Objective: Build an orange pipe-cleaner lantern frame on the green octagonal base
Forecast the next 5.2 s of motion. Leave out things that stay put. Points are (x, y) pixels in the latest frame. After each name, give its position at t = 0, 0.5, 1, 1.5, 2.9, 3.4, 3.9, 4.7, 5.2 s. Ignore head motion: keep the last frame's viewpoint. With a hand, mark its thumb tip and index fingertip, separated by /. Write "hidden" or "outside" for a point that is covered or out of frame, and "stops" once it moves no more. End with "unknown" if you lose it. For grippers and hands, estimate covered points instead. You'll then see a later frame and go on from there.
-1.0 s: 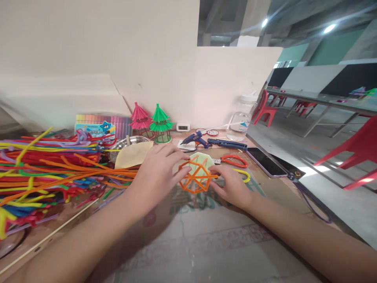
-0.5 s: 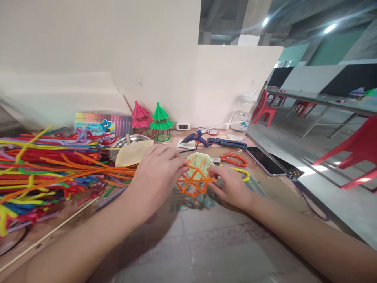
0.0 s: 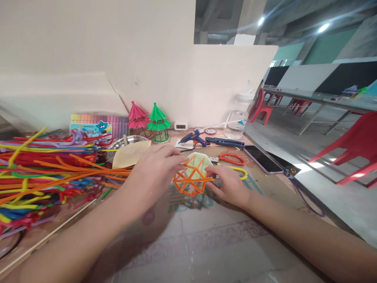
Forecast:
orange pipe-cleaner lantern frame on green base: (193, 175) (194, 176) (194, 185) (197, 192) (198, 173) (202, 164) (200, 168) stops
left hand: (183, 163)/(189, 161) (185, 166)/(185, 166) (194, 170)/(200, 167) (195, 173)/(202, 173) (181, 153)/(182, 152) (189, 159)/(187, 169) (190, 159)/(188, 173) (194, 167)/(186, 178) (181, 153)/(181, 159)
right hand: (208, 180)/(205, 172) (207, 181)/(206, 172) (209, 181)/(203, 171) (215, 181)/(203, 178) (210, 173)/(208, 175) (211, 169)/(214, 176) (210, 173)/(211, 180) (210, 173)/(210, 179) (212, 167)/(207, 170)

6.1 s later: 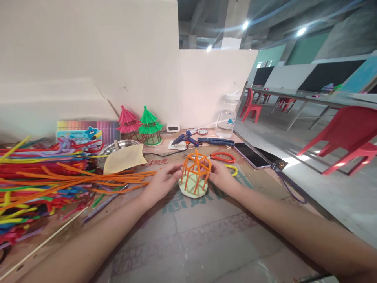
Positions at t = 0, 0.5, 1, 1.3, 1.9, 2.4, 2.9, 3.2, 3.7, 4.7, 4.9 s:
orange pipe-cleaner lantern frame on green base: (195, 175) (188, 169) (174, 154) (165, 148) (169, 152) (169, 153) (171, 154) (179, 167) (180, 180) stops
scissors with red and yellow handles: (218, 160) (216, 163) (214, 158) (228, 133) (214, 136) (214, 135) (216, 137) (225, 132) (222, 163) stops
left hand: (184, 171)/(186, 167) (178, 166)/(179, 171) (159, 148)/(159, 161) (147, 142)/(154, 156) (149, 147)/(157, 161) (153, 148)/(161, 161) (154, 148)/(161, 163) (169, 155)/(174, 164) (167, 157)/(169, 159) (189, 168)/(195, 160) (187, 172)/(187, 147)
right hand: (201, 170)/(196, 167) (217, 166)/(210, 158) (216, 163)/(211, 150) (211, 140)/(219, 124) (209, 145)/(212, 129) (211, 144)/(212, 130) (215, 144)/(216, 133) (210, 142)/(214, 131) (212, 164)/(216, 158) (208, 166)/(213, 158) (209, 165)/(213, 157)

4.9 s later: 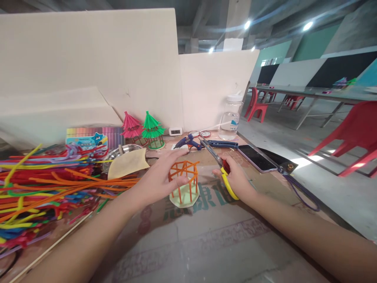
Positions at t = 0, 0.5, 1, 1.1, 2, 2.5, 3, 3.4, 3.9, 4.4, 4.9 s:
orange pipe-cleaner lantern frame on green base: (184, 184) (187, 177) (182, 179) (182, 178) (184, 179) (186, 179) (181, 178) (177, 177) (177, 174) (177, 175) (181, 182)
scissors with red and yellow handles: (221, 167) (215, 165) (211, 165) (211, 165) (211, 165) (211, 165) (211, 165) (215, 165) (217, 164) (208, 156) (206, 161)
left hand: (187, 177)/(188, 152) (181, 186)/(178, 169) (173, 178)/(180, 170) (172, 178)/(179, 169) (173, 178)/(178, 165) (173, 180)/(179, 167) (172, 176)/(178, 168) (168, 171)/(172, 165) (168, 172)/(174, 168) (168, 172)/(176, 173) (173, 177)/(178, 171)
right hand: (212, 169)/(216, 161) (217, 168)/(216, 161) (201, 180)/(197, 170) (201, 182)/(198, 174) (200, 185)/(195, 185) (201, 184)/(197, 187) (197, 187)/(195, 175) (220, 163)/(218, 163) (225, 172)/(217, 159) (202, 165)/(206, 152) (202, 167)/(205, 157)

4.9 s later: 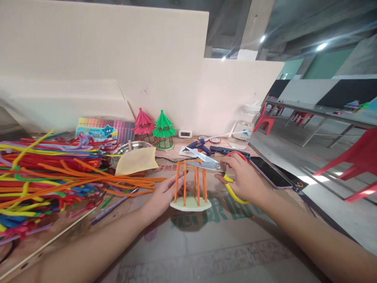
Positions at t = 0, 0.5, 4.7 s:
left hand: (186, 180)/(189, 174) (187, 182)/(189, 173) (152, 176)/(153, 178)

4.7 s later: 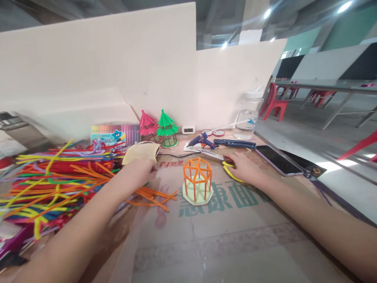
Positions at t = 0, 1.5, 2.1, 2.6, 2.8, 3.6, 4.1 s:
orange pipe-cleaner lantern frame on green base: (197, 182) (194, 178) (194, 173) (193, 160) (194, 161) (193, 161) (190, 157)
scissors with red and yellow handles: (224, 160) (226, 158) (235, 147) stops
left hand: (158, 172)/(159, 174) (190, 171)/(189, 146) (192, 180)/(195, 156) (193, 162)/(186, 143) (194, 161)/(187, 144) (196, 160)/(188, 144) (193, 157)/(184, 143)
right hand: (226, 165)/(223, 158) (226, 164)/(222, 154) (228, 155)/(233, 145) (227, 160)/(233, 145) (230, 155)/(235, 144) (230, 155)/(235, 147) (229, 156)/(235, 143)

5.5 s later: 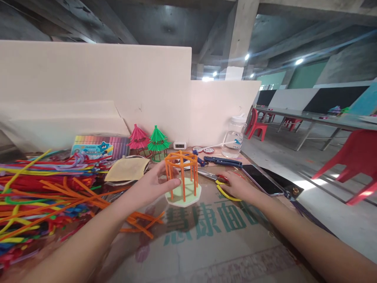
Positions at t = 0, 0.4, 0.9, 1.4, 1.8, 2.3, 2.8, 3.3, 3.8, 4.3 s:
orange pipe-cleaner lantern frame on green base: (183, 180) (191, 188) (195, 192) (189, 185) (192, 188) (195, 191) (194, 191) (197, 186) (195, 184) (195, 184)
left hand: (182, 177)/(183, 162) (192, 190)/(189, 161) (194, 199)/(192, 169) (191, 193)/(186, 169) (193, 193)/(188, 173) (191, 197)/(183, 174) (188, 189)/(187, 191) (167, 167)/(161, 182) (138, 166)/(133, 174) (116, 193)/(113, 196)
right hand: (221, 184)/(215, 176) (214, 183)/(204, 188) (211, 189)/(212, 192) (247, 168)/(244, 185) (208, 187)/(204, 188) (204, 198)/(203, 205) (203, 199)/(202, 205) (205, 192)/(206, 198) (210, 182)/(212, 184) (208, 185)/(210, 185)

